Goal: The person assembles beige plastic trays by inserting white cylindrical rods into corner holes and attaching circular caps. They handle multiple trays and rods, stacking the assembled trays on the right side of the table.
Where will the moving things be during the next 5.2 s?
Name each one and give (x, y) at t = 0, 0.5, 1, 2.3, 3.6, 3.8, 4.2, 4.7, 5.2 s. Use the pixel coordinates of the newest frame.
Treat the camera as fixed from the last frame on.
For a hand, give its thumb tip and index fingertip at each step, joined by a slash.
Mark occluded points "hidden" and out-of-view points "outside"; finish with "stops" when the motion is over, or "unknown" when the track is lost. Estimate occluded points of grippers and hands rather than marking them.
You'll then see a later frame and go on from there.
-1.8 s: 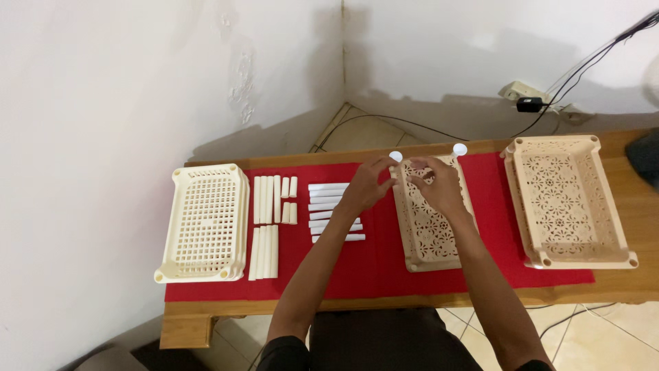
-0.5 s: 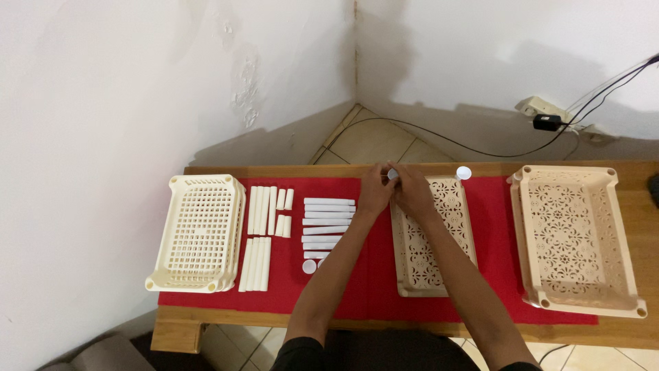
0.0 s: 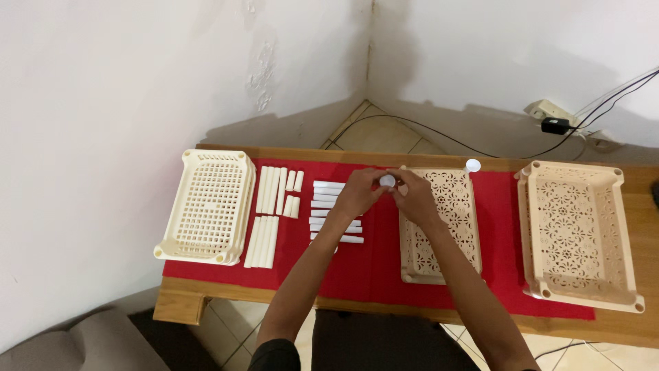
white round cap: (387, 181) (349, 241) (343, 250) stops
white round cap: (473, 165) (473, 165) (473, 165) (473, 165) (474, 168) (476, 173) (417, 202) (354, 252) (349, 250)
left hand: (389, 188)/(390, 174) (348, 255)/(348, 235) (338, 268)/(340, 243) (460, 210)/(464, 192) (476, 175)/(473, 165) (481, 182)/(477, 164) (419, 215)/(418, 194) (350, 266)/(352, 238) (354, 264)/(357, 244)
right hand: (389, 190)/(390, 171) (354, 246)/(350, 230) (350, 256)/(346, 240) (466, 211)/(477, 194) (471, 177)/(472, 166) (472, 184)/(480, 169) (410, 212)/(417, 197) (362, 257)/(359, 241) (361, 255)/(359, 240)

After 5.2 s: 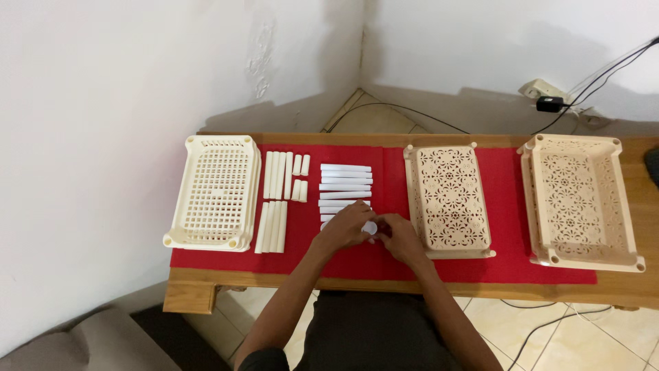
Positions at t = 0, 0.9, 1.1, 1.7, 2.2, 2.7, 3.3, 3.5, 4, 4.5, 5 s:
beige floral-pattern plastic tray: (450, 200) (447, 198) (452, 190) (461, 167) (451, 193) (464, 182) (576, 194) (584, 196) stops
left hand: (373, 242)/(375, 222) (422, 189)/(423, 200) (433, 182)/(431, 187) (410, 163)/(412, 166) (414, 196)/(407, 188) (422, 184)/(419, 179) (529, 185)/(521, 183) (537, 187)/(528, 185) (532, 190)/(524, 189) (537, 193)/(532, 191) (545, 199)/(529, 196)
right hand: (378, 234)/(376, 220) (475, 185)/(475, 185) (481, 182)/(475, 190) (521, 172)/(506, 168) (484, 204)/(486, 190) (499, 188)/(500, 183) (623, 199)/(624, 195) (628, 204)/(629, 199) (618, 203)/(621, 199) (618, 204)/(622, 199) (618, 196)/(611, 208)

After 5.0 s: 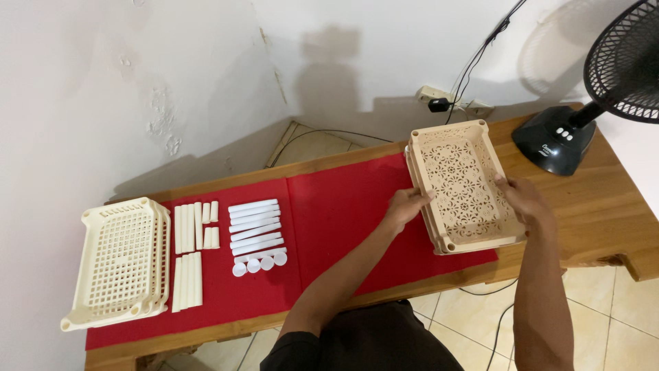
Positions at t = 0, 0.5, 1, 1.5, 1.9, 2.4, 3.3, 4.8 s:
left hand: (433, 194)/(427, 193) (428, 188)/(428, 196) (413, 189)/(406, 188) (312, 209)/(309, 204) (259, 258)/(254, 241) (247, 286)/(239, 259) (252, 283)/(245, 256) (232, 202)/(237, 214)
right hand: (497, 177)/(500, 188) (494, 177)/(496, 184) (484, 166)/(491, 153) (375, 196)/(372, 179) (309, 246)/(304, 221) (279, 276)/(271, 247) (268, 279)/(265, 255) (286, 194)/(287, 193)

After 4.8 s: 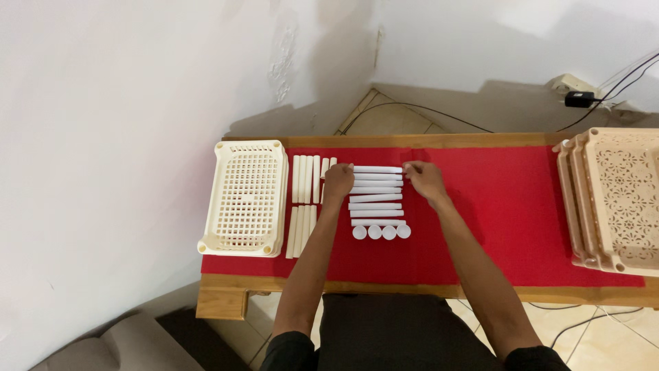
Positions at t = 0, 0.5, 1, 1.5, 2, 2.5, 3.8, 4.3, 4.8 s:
white plastic rod: (377, 169) (410, 164) (483, 170) (525, 170) (531, 173) stops
white plastic rod: (377, 176) (377, 176) (377, 176) (377, 176) (377, 176) (377, 176) (393, 165) (485, 171) (518, 176)
left hand: (351, 163)/(351, 176) (382, 154)/(376, 169) (452, 159)/(438, 170) (511, 143)/(505, 147) (519, 148)/(512, 150) (450, 146)/(445, 145) (366, 156)/(364, 165) (462, 147)/(459, 147) (502, 151)/(494, 154)
right hand: (408, 166)/(405, 164) (444, 161)/(438, 162) (518, 176)/(510, 173) (524, 202)/(516, 198) (525, 206)/(517, 201) (477, 188)/(471, 185) (425, 173)/(420, 171) (503, 197)/(493, 195) (521, 205)/(508, 204)

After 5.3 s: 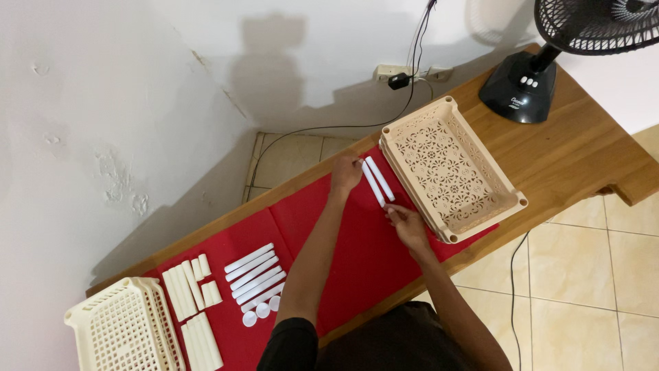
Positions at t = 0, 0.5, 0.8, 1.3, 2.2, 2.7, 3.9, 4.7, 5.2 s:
white plastic rod: (249, 258) (249, 258) (249, 258) (249, 258) (250, 259) (308, 217) (369, 188) (371, 182) (371, 182)
left hand: (362, 159)/(361, 163) (364, 161)/(362, 162) (354, 161)/(350, 161) (258, 224)/(259, 226) (230, 252)/(235, 269) (287, 198)/(288, 205) (362, 161)/(356, 168) (345, 166)/(339, 170) (248, 241)/(250, 244)
right hand: (391, 209)/(385, 207) (394, 212)/(390, 207) (384, 215)/(379, 213) (306, 228)/(304, 225) (284, 238)/(284, 236) (337, 217)/(335, 215) (385, 210)/(380, 208) (375, 210)/(370, 208) (300, 233)/(299, 233)

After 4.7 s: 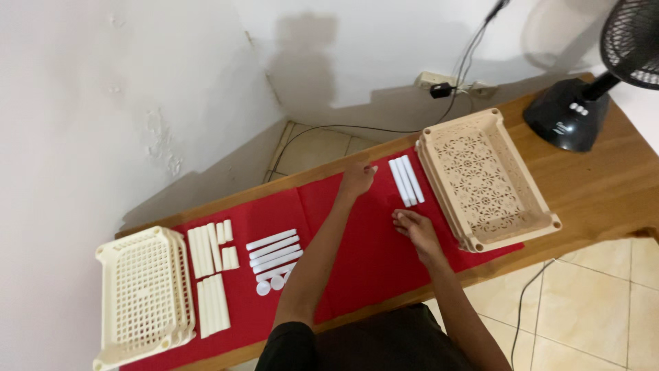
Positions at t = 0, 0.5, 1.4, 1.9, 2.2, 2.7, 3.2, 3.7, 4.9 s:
white plastic rod: (271, 239) (271, 239) (273, 246) (322, 216) (362, 205) (388, 190) (391, 186) stops
left hand: (375, 167)/(369, 170) (271, 223)/(272, 227) (255, 238)/(257, 252) (302, 198)/(301, 203) (347, 180)/(344, 185) (378, 163)/(373, 170) (381, 159)/(377, 165) (372, 161)/(368, 166) (245, 252)/(250, 265)
right hand: (400, 214)/(394, 211) (323, 223)/(321, 224) (306, 231)/(308, 229) (352, 220)/(350, 219) (386, 220)/(383, 220) (399, 219)/(397, 216) (400, 216)/(400, 212) (396, 222)/(394, 217) (302, 240)/(303, 237)

